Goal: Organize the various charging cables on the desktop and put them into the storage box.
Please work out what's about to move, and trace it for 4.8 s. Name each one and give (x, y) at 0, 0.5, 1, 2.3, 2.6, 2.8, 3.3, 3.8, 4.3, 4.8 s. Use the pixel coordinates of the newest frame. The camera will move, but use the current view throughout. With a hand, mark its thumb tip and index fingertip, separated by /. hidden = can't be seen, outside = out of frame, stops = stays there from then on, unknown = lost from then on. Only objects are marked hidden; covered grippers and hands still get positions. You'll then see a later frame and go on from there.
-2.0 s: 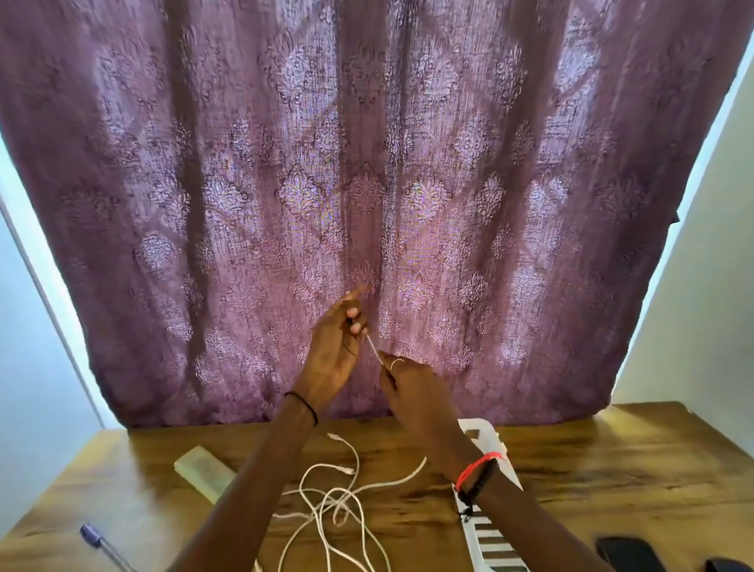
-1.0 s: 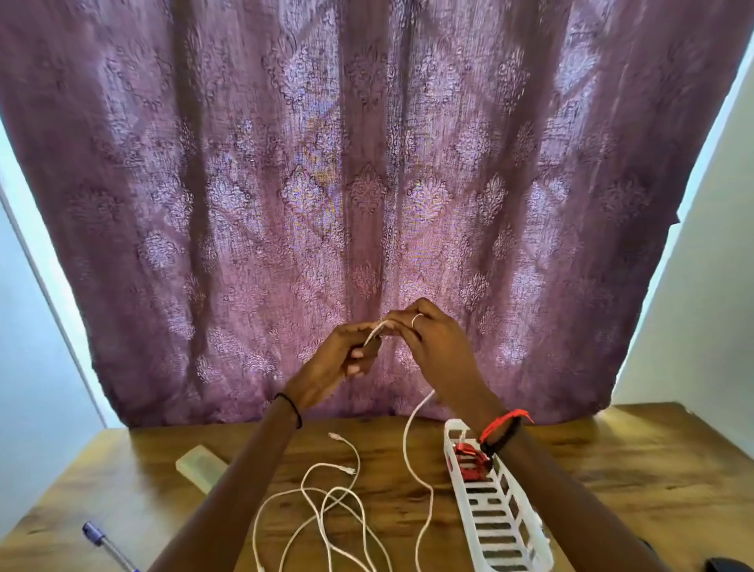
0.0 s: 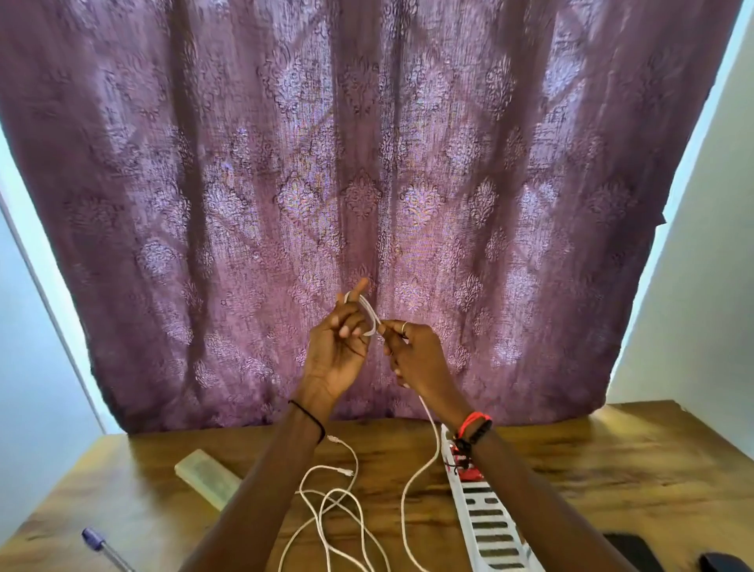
thin white charging cable: (375, 326) (381, 326) (408, 339) (400, 351) (412, 342) (413, 336) (436, 350) (452, 350) (446, 361) (437, 383)
left hand: (358, 299)/(372, 284) (384, 307)/(397, 321) (406, 335)/(417, 336) (387, 317)/(398, 305) (416, 326)/(422, 327) (423, 335)/(423, 337) (436, 351)/(446, 351) (448, 345)/(467, 358) (439, 344)/(451, 352) (434, 365)/(446, 372)
right hand: (385, 329)/(375, 338) (382, 370)/(383, 381) (420, 337)/(417, 332) (416, 383)/(408, 370) (419, 388)/(413, 382) (440, 375)/(423, 365) (460, 342)/(451, 342) (464, 347)/(453, 341) (449, 355)/(443, 335) (444, 370)/(438, 364)

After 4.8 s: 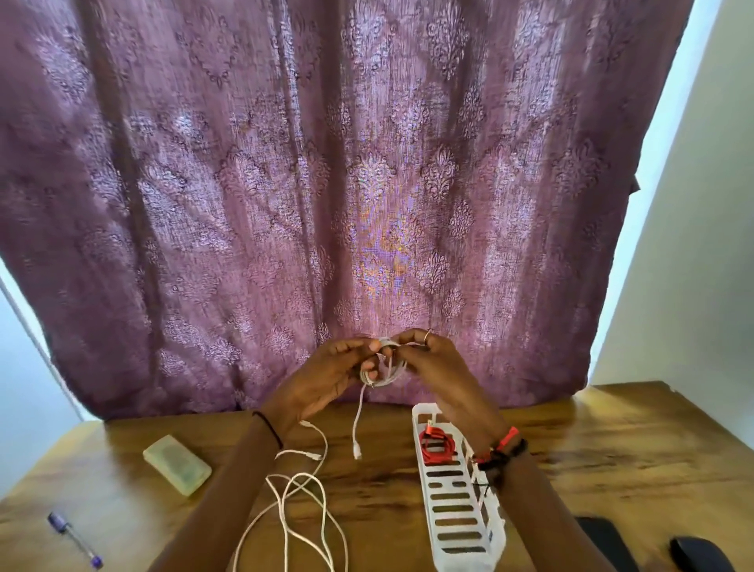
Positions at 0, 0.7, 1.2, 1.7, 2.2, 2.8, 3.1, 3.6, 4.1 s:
left hand: (378, 346)/(394, 353) (372, 339)/(385, 340) (363, 339)/(378, 338) (373, 351)/(385, 349) (354, 351)/(368, 344) (360, 356)/(368, 357) (363, 357)/(372, 352) (356, 355)/(361, 352) (370, 355)/(373, 359)
right hand: (392, 351)/(385, 345) (390, 344)/(404, 333) (401, 351)/(396, 350) (400, 364)/(396, 366) (393, 357)/(393, 354) (386, 363)/(385, 361) (379, 358)/(380, 359) (386, 363)/(384, 334) (394, 360)/(396, 350)

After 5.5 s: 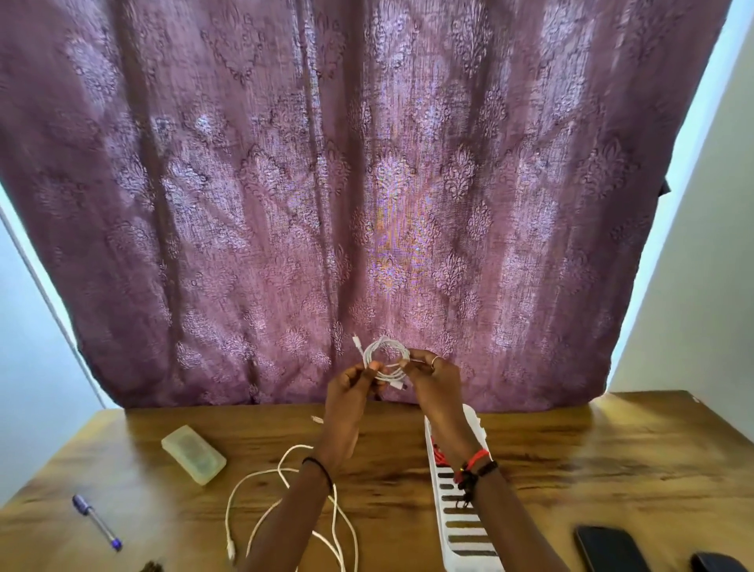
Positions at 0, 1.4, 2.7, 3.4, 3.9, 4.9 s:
thin white charging cable: (385, 361) (391, 371) (390, 383) (394, 366) (398, 354) (451, 432)
left hand: (377, 363)/(387, 369) (397, 386)/(402, 382) (387, 368)/(388, 355) (379, 354)/(385, 338) (387, 351)/(381, 343) (436, 425)/(443, 434)
right hand: (402, 361)/(400, 351) (418, 374)/(417, 375) (397, 378)/(396, 367) (400, 364)/(401, 329) (405, 363)/(412, 330) (457, 417)/(454, 409)

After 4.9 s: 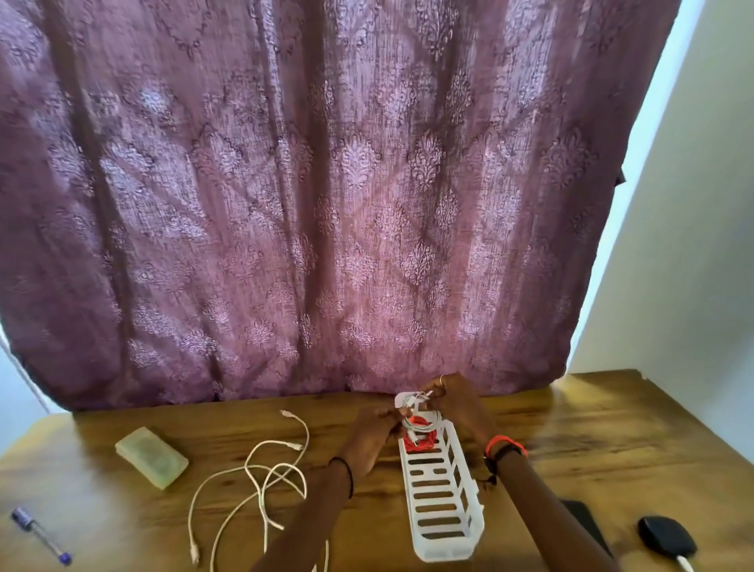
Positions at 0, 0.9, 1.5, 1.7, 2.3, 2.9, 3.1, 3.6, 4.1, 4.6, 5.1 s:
thin white charging cable: (421, 420) (424, 466) (429, 472) stops
thick white charging cable: (273, 505) (273, 505) (273, 505) (273, 505) (273, 505) (238, 492) (220, 486) (168, 478) (195, 453) (217, 404) (182, 359)
left hand: (406, 414)/(412, 422) (405, 455)/(403, 450) (402, 452)/(403, 450) (380, 452)/(381, 455) (254, 463)/(245, 458) (256, 448)/(254, 457) (262, 432)/(256, 440) (268, 386)/(268, 385) (276, 308)/(297, 312) (265, 261)/(281, 240) (281, 270)/(292, 246)
right hand: (426, 405)/(423, 397) (421, 437)/(419, 441) (422, 433)/(420, 443) (419, 419)/(415, 430) (313, 452)/(312, 456) (292, 446)/(285, 446) (272, 417)/(277, 442) (299, 387)/(295, 388) (313, 295)/(314, 296) (315, 307)/(313, 294) (293, 340)/(295, 328)

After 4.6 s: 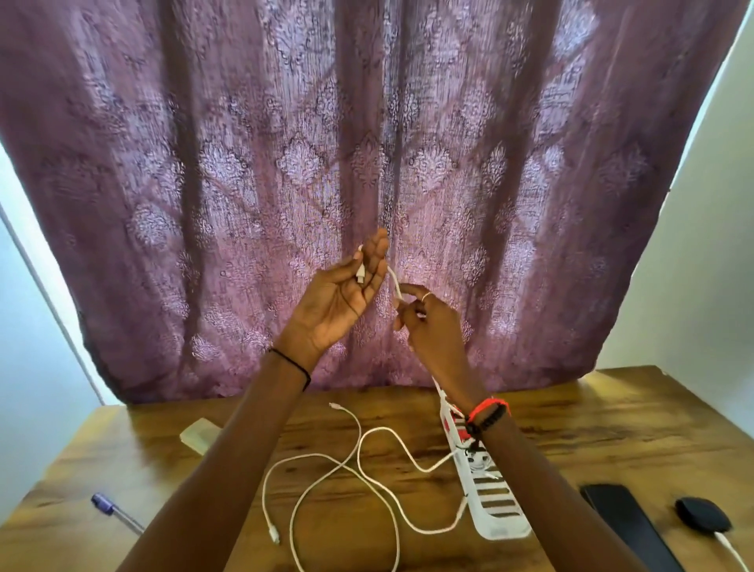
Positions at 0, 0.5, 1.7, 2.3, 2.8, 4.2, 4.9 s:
thick white charging cable: (434, 377) (411, 340) (428, 347) (384, 297) (381, 296) (371, 263) (386, 260)
left hand: (368, 260)/(385, 241) (374, 268)/(379, 246) (367, 285)/(388, 295) (354, 270)/(364, 260) (371, 280)/(382, 287) (342, 243)/(351, 228) (373, 258)/(374, 270)
right hand: (401, 302)/(396, 290) (388, 332)/(383, 321) (386, 279)/(382, 274) (378, 308)/(367, 311) (373, 328)/(376, 339) (378, 284)/(379, 276) (380, 290)/(371, 285)

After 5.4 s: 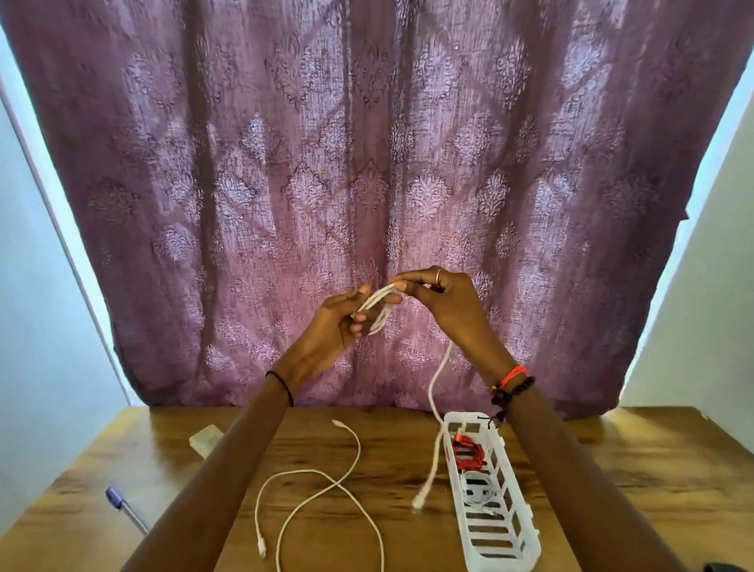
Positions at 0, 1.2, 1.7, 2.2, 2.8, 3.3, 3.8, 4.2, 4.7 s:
thick white charging cable: (382, 307) (388, 309) (400, 311) (412, 335) (429, 340) (411, 356) (410, 360) (414, 366) (409, 360)
left hand: (373, 290)/(398, 299) (384, 290)/(395, 278) (411, 309)/(416, 324) (419, 338)/(424, 351) (425, 345)/(440, 346) (415, 344)/(434, 342) (401, 343)/(415, 347) (401, 348)/(415, 354) (395, 339)/(411, 338)
right hand: (397, 284)/(391, 275) (407, 343)/(394, 354) (412, 360)/(400, 361) (450, 331)/(442, 328) (439, 339)/(431, 320) (419, 348)/(419, 331) (415, 351)/(418, 339) (428, 364)/(421, 339) (425, 339)/(422, 333)

